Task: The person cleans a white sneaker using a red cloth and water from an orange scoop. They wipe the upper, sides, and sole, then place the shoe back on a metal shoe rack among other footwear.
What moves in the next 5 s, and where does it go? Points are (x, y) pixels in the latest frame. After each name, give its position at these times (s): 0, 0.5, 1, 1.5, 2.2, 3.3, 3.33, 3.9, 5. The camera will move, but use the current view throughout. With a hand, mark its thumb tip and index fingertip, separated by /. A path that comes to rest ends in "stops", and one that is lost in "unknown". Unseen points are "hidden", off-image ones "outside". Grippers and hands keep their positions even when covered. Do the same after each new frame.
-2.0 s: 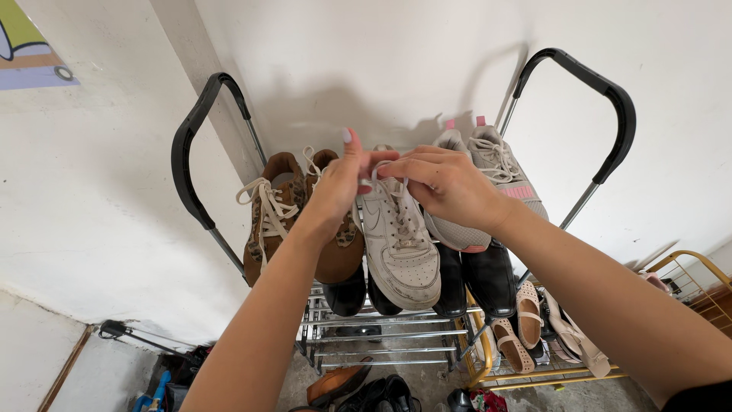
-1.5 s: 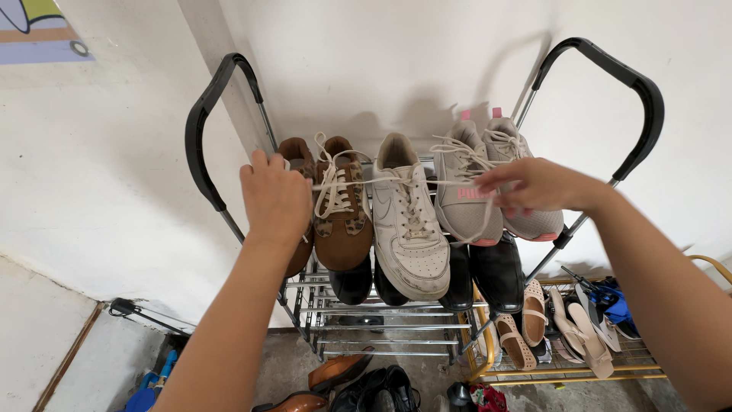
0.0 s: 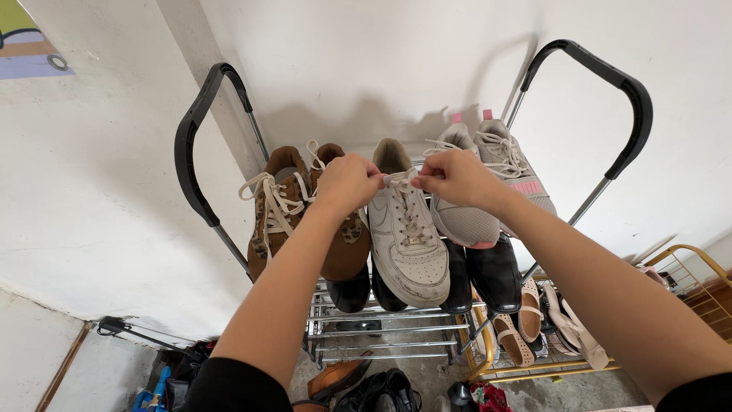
left hand: (389, 181)/(377, 191) (347, 148)/(360, 167) (387, 142)/(392, 133) (400, 162)/(384, 143) (386, 158)/(370, 153) (321, 161)/(345, 171) (321, 159)/(345, 171) (352, 131)/(361, 160) (410, 272)/(395, 270)
right hand: (415, 183)/(431, 187) (429, 179)/(433, 188) (430, 137)/(417, 128) (415, 159)/(403, 154) (410, 178)/(400, 169) (460, 153)/(447, 158) (462, 151)/(449, 158) (469, 144)/(471, 163) (450, 277)/(456, 252)

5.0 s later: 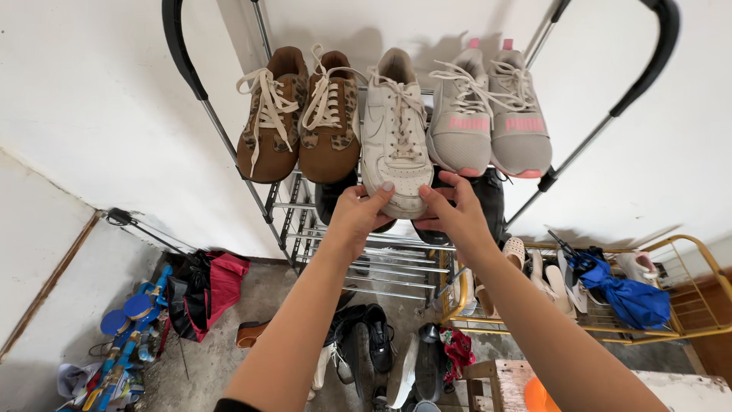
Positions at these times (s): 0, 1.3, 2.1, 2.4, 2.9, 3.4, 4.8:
white sneaker: (396, 140) (339, 262) (309, 222) (304, 232) stops
white sneaker: (403, 372) (403, 372) (403, 372) (403, 372) (403, 372) (403, 372) (417, 368)
left hand: (391, 182)/(381, 186) (294, 331)/(278, 318) (268, 330)/(257, 323) (280, 333)/(268, 324) (320, 346)/(308, 336) (402, 410)/(394, 403) outside
right hand: (426, 192)/(441, 176) (355, 291)/(358, 291) (308, 255)/(314, 252) (324, 274)/(345, 263) (474, 297)/(470, 300) (545, 375)/(532, 374) (408, 384)/(417, 391)

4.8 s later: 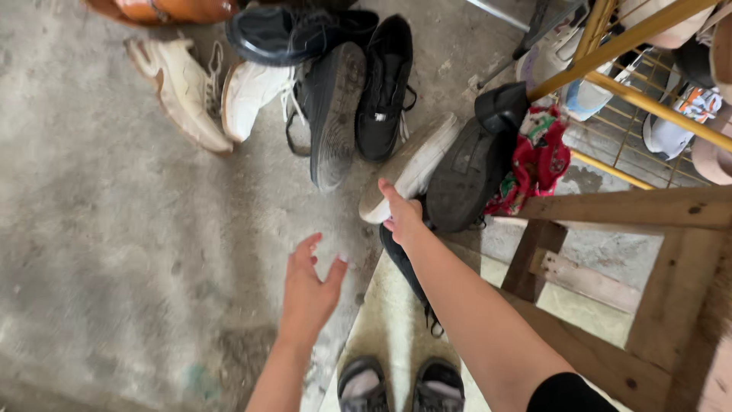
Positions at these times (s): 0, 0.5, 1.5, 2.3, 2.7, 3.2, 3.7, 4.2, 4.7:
white sneaker: (409, 168) (382, 178) (374, 137) hidden hidden hidden hidden hidden hidden
left hand: (344, 258)/(317, 233) (362, 216)/(351, 176) (278, 231)/(216, 222) unknown
right hand: (383, 185)/(394, 201) (404, 169)/(385, 199) outside unknown

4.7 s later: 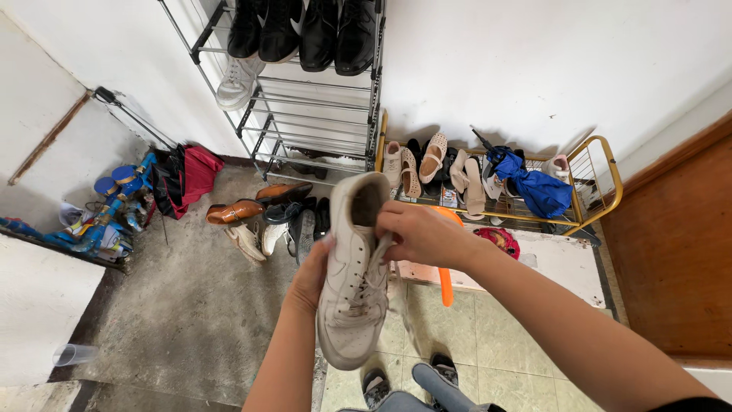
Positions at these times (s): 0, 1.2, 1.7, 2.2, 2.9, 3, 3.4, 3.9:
white sneaker: (355, 272) (410, 244) (432, 235) (450, 230) (450, 192) (444, 193) (444, 180) (413, 252)
red patterned cloth: (498, 241) (498, 241) (498, 241) (498, 241) (507, 241) (521, 230) (692, 120) (679, 386)
left hand: (329, 234)/(351, 231) (401, 244)/(405, 225) (442, 266)/(428, 246) (436, 220)/(433, 221) (427, 206)/(437, 199) (421, 202)/(436, 194) (423, 203)/(430, 194) (421, 269)/(429, 256)
right hand: (384, 260)/(381, 235) (430, 248)/(427, 232) (451, 241)/(449, 225) (500, 221)/(499, 209) (503, 258)/(509, 257) (512, 245)/(519, 240) (574, 155)/(566, 142) (463, 250)/(478, 202)

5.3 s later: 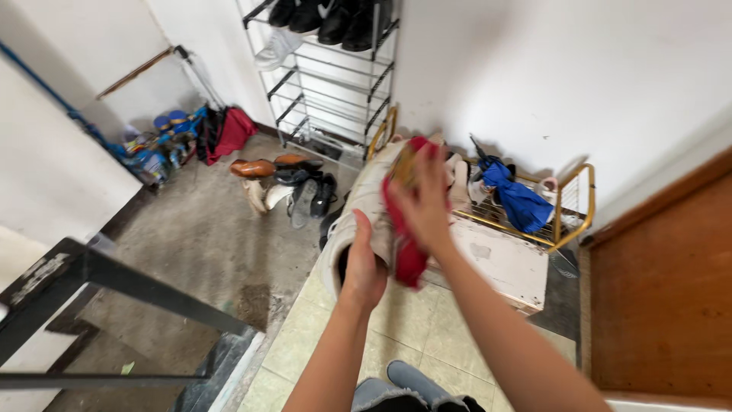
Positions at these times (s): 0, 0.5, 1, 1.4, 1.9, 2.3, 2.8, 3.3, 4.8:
white sneaker: (366, 215) (385, 207) (313, 158) (296, 132) (305, 94) (317, 104) (325, 95) (296, 58) (295, 36)
red patterned cloth: (409, 212) (446, 197) (357, 177) (321, 157) (305, 155) (345, 105) (359, 101) (345, 52) (304, 79)
left hand: (357, 214)/(392, 206) (367, 210)/(394, 203) (297, 159)/(324, 158) (285, 130)/(316, 134) (265, 102)/(302, 103) (287, 93)/(322, 93) (297, 76)/(327, 84) (276, 46)/(300, 53) (265, 44)/(298, 53)
right hand: (398, 185)/(417, 154) (426, 157)/(440, 127) (332, 135)/(340, 114) (303, 140)/(309, 118) (289, 142)/(303, 120) (341, 60)/(358, 40) (356, 62)/(363, 42) (316, 21)/outside (274, 66)/(299, 52)

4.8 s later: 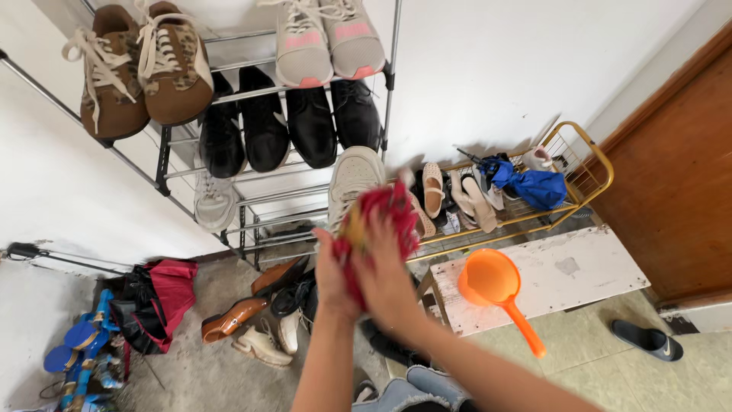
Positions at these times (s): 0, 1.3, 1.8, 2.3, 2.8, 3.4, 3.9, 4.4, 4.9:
white sneaker: (353, 197) (369, 245) (345, 245) (323, 256) (326, 243) (335, 258) (331, 268) (346, 235) (317, 270)
red patterned cloth: (375, 235) (458, 186) (420, 185) (380, 228) (387, 242) (399, 251) (397, 219) (408, 225) (378, 182)
left hand: (318, 233)/(367, 216) (344, 244)/(375, 216) (341, 239)/(366, 217) (327, 241)/(362, 220) (335, 228)/(361, 213) (353, 246)/(367, 230) (350, 248)/(367, 230) (313, 243)/(345, 214) (347, 241)/(343, 217)
right hand: (360, 258)/(376, 217) (440, 160)/(437, 151) (399, 181)/(406, 152) (376, 255)/(360, 226) (386, 210)/(379, 208) (406, 199)/(390, 220) (356, 208)/(367, 176) (422, 176)/(406, 175) (366, 230)/(341, 216)

